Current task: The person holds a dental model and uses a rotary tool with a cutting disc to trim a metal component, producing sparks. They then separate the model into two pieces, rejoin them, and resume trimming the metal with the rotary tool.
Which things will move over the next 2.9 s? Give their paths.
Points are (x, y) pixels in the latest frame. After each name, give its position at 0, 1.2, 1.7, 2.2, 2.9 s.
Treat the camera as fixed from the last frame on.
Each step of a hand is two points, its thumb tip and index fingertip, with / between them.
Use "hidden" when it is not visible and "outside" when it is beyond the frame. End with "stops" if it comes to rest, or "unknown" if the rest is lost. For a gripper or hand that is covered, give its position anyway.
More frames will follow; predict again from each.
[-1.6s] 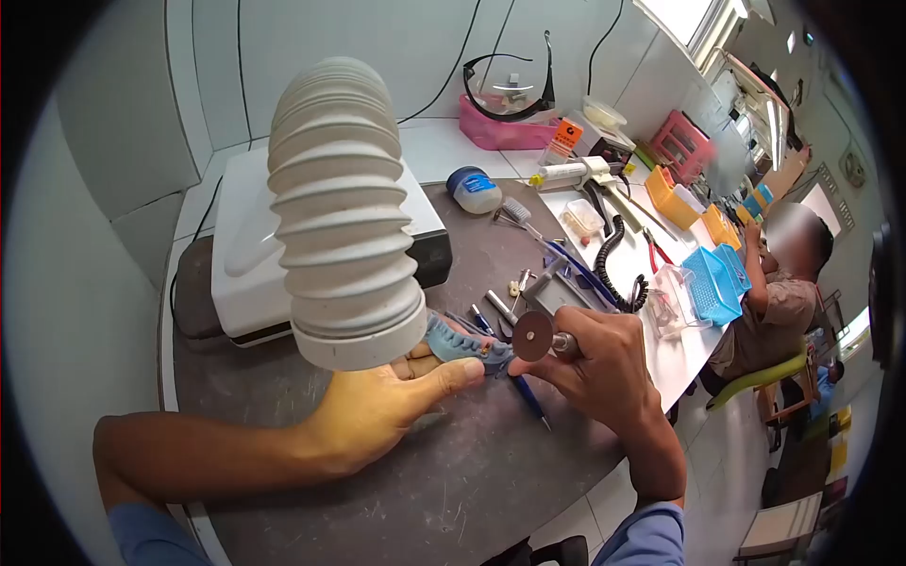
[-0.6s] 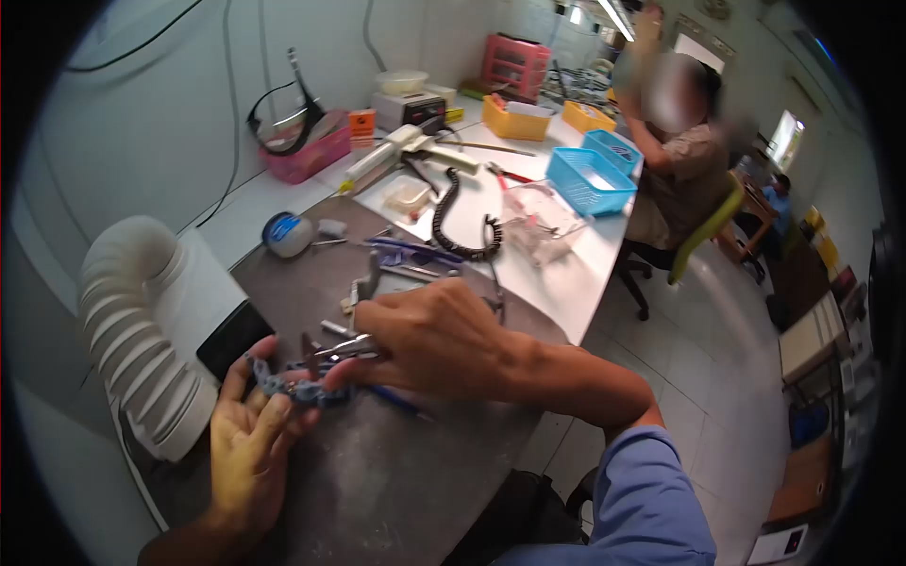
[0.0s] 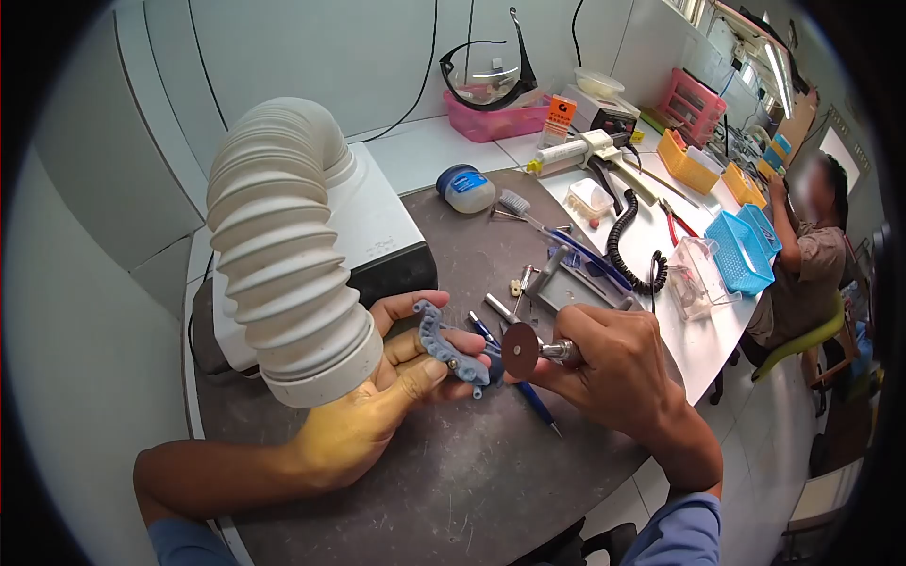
blue dental model with metal crown: (447, 354) (446, 374) (441, 364) stops
rotary handpiece with cutting disc: (566, 352) (550, 361) stops
left hand: (445, 358)/(437, 295) (457, 395)/(437, 354) (454, 388)/(448, 339) stops
right hand: (510, 381)/(578, 356) (492, 400)/(563, 367) stops

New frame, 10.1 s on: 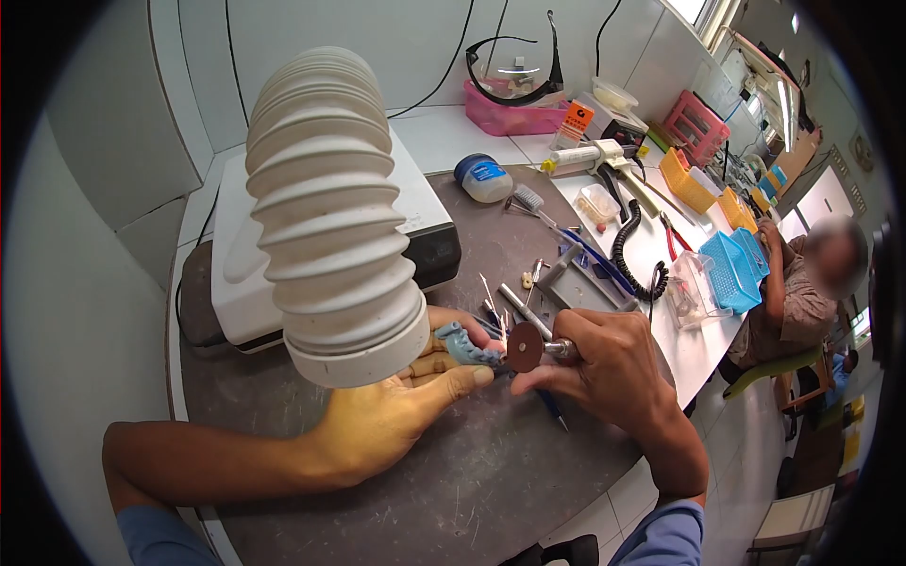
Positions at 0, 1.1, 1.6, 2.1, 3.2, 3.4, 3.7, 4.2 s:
blue dental model with metal crown: (464, 348) (464, 347) (465, 347) (464, 346) (472, 367) stops
left hand: (485, 380)/(475, 335) (484, 378)/(475, 333) (486, 378)/(476, 332) (486, 378)/(476, 332) (488, 394)/(474, 357) stops
right hand: (510, 392)/(581, 361) (511, 391)/(580, 358) (511, 390)/(577, 359) (511, 391)/(579, 358) (514, 373)/(578, 357) stops

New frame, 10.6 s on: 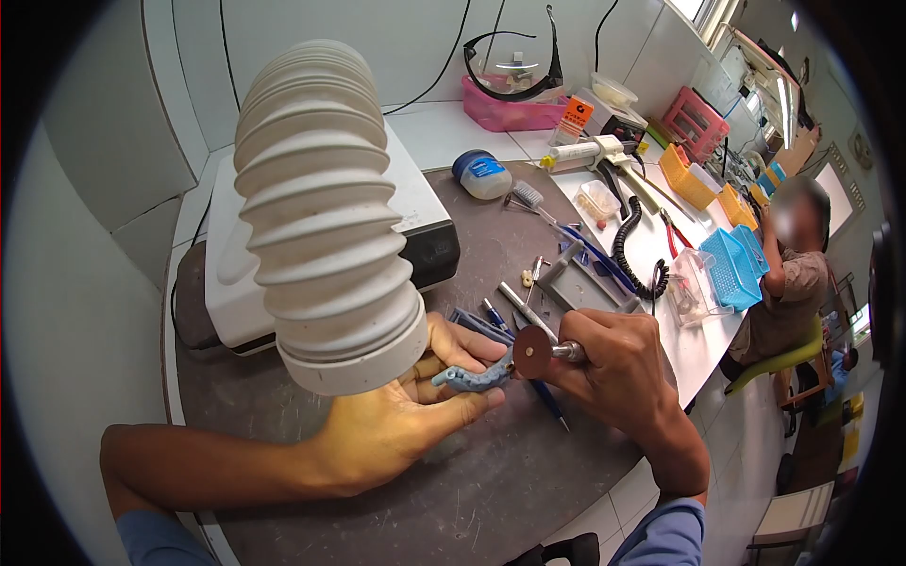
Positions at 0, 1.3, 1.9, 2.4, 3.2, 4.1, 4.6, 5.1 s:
blue dental model with metal crown: (474, 379) (473, 378) (474, 378) (477, 347) (477, 345) (459, 328) (464, 328) (475, 337)
blue opposing dental model half: (478, 324) (478, 324) (478, 324) (478, 324) (478, 324) (478, 324) (541, 305) (518, 319)
rotary handpiece with cutting disc: (572, 351) (569, 354) (571, 351) (588, 348) (638, 260) (616, 290) stops
left hand: (494, 402)/(476, 366) (495, 404)/(475, 367) (491, 405)/(477, 372) (488, 380)/(467, 342) (474, 352)/(460, 288) (450, 333)/(435, 277) (462, 345)/(437, 288) (476, 359)/(456, 302)
right hand: (523, 372)/(576, 356) (521, 373)/(573, 356) (521, 373)/(576, 358) (523, 377)/(589, 357) (628, 270)/(635, 253) (539, 331)/(552, 281) (551, 330)/(560, 285) (527, 356)/(533, 304)

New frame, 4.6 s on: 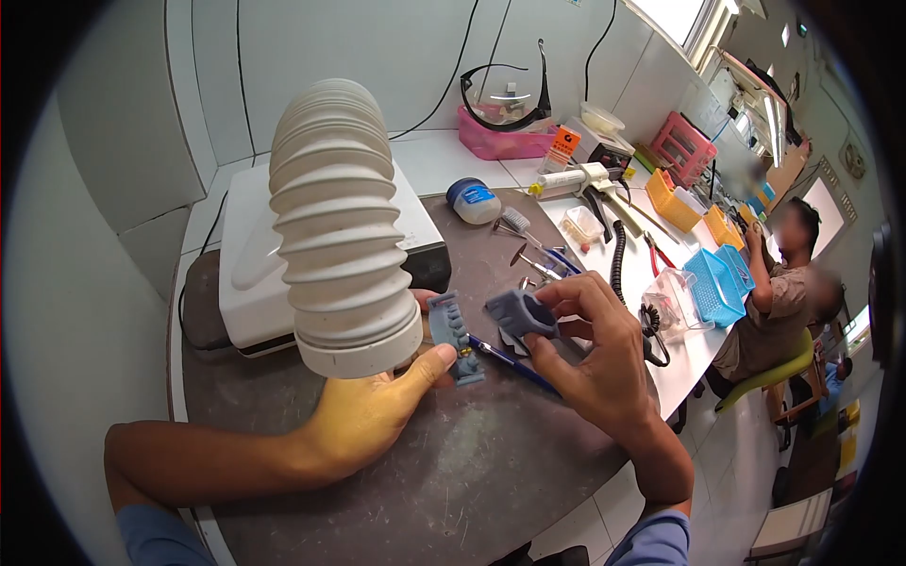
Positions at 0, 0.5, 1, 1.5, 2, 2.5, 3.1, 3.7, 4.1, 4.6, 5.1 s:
blue dental model with metal crown: (453, 337) (462, 345) (463, 345) (463, 343) (460, 341) (460, 343) (473, 372) (486, 384) (492, 386) (494, 396) (491, 397)
blue opposing dental model half: (520, 314) (499, 325) (497, 334) (496, 336) (496, 333) (493, 329) (481, 343) (485, 362) (488, 360) (489, 369) (486, 369)
left hand: (451, 350)/(430, 301) (463, 363)/(446, 313) (464, 360)/(447, 310) (463, 358)/(448, 307) (467, 361)/(448, 307) (468, 380)/(436, 317) (477, 403)/(470, 281) (462, 396)/(510, 318) (467, 402)/(505, 324) (474, 410)/(512, 336) (465, 409)/(504, 343)
right hand: (533, 340)/(540, 299) (510, 363)/(516, 317) (511, 366)/(510, 325) (512, 367)/(513, 326) (514, 367)/(513, 302) (505, 373)/(510, 302) (504, 390)/(512, 302) (515, 388)/(517, 320) (510, 392)/(530, 315) (526, 398)/(529, 331) (519, 400)/(521, 331)

